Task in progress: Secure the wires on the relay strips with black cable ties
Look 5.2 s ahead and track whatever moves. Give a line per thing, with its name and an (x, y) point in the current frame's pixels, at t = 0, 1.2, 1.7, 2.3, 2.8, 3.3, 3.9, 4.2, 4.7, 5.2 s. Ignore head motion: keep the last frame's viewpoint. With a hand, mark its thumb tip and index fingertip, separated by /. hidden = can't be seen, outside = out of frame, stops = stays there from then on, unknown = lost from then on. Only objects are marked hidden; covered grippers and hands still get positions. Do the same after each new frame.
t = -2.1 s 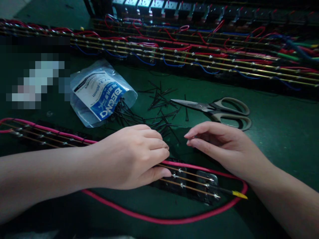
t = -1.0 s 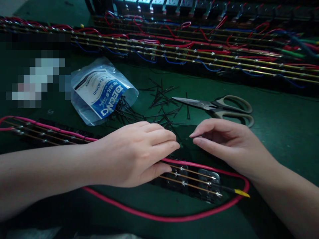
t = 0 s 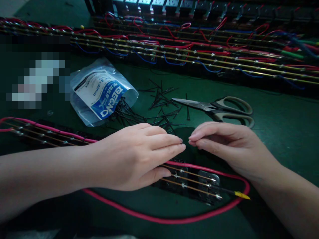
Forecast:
black cable tie: (186, 141) (219, 160) hidden hidden hidden hidden hidden hidden hidden hidden
left hand: (170, 166)/(185, 148) (167, 170)/(165, 162) (168, 171)/(164, 163) (170, 173)/(166, 162) (168, 170)/(161, 160) (165, 168)/(166, 159) (163, 153)/(170, 159) (165, 151)/(173, 156) (160, 149)/(168, 156) (164, 150)/(170, 159)
right hand: (190, 142)/(188, 140) (217, 162)/(217, 163) (197, 191)/(180, 200) (181, 175)/(176, 183) (175, 179)/(169, 179) (177, 177)/(168, 173) (178, 169)/(173, 174) (180, 166)/(174, 174) (185, 166)/(178, 174) (186, 165)/(176, 171)

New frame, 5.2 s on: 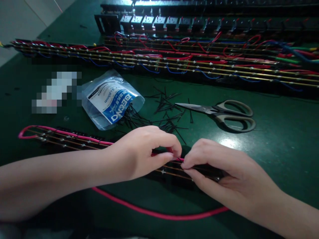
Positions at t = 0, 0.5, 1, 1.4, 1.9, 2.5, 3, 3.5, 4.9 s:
left hand: (170, 151)/(177, 159) (171, 151)/(173, 157) (171, 151)/(173, 157) (172, 153)/(175, 158) (170, 152)/(174, 158) (172, 152)/(176, 159) (173, 153)/(178, 161) (173, 153)/(177, 159) (177, 156)/(182, 159)
right hand: (191, 164)/(183, 169) (190, 159)/(186, 163) (190, 161)/(185, 163) (189, 160)/(183, 162) (188, 160)/(182, 162) (189, 161)/(183, 163) (187, 162)/(183, 165) (190, 161)/(189, 168) (190, 160)/(181, 163)

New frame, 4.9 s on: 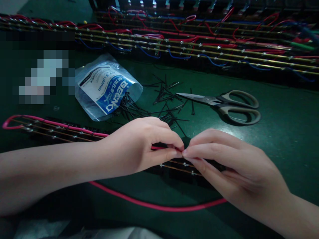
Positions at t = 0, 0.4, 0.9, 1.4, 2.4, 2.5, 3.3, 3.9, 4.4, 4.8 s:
black cable tie: (182, 153) (182, 154) (181, 153) (180, 155) (184, 153) (184, 153) (180, 150) (178, 147) (177, 145) (175, 145)
left hand: (177, 149)/(182, 152) (175, 148)/(181, 154) (177, 148)/(180, 153) (175, 152)/(180, 156) (175, 149)/(180, 154) (175, 149)/(180, 154) (172, 147)/(179, 150) (173, 144)/(176, 148) (173, 141)/(175, 145) (171, 140)/(172, 145)
right hand: (191, 153)/(181, 156) (195, 155)/(184, 159) (188, 156)/(183, 155) (192, 152)/(184, 161) (192, 151)/(189, 159) (192, 151)/(188, 159) (183, 159)/(182, 156) (184, 159)/(177, 154) (185, 158)/(176, 152) (184, 159)/(175, 155)

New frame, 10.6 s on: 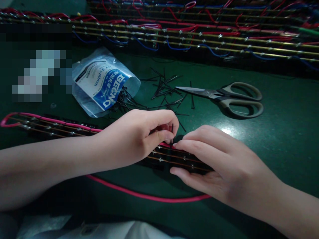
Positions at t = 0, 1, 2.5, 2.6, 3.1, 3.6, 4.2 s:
black cable tie: (172, 135) (174, 136) (168, 138) (168, 139) (169, 140) stops
left hand: (166, 131)/(171, 139) (169, 132)/(172, 140) (158, 141)/(170, 141) (158, 142)/(169, 142) (158, 141)/(169, 143) (158, 140)/(169, 143) (163, 141)/(169, 145)

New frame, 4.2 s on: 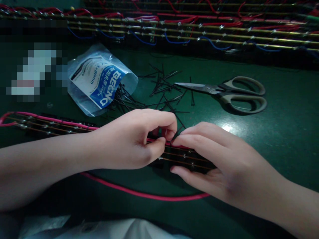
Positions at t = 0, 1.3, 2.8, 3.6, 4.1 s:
right hand: (178, 161)/(171, 147) (177, 161)/(172, 146) (178, 160)/(174, 153) (182, 155)/(175, 153) (182, 155)/(176, 155)

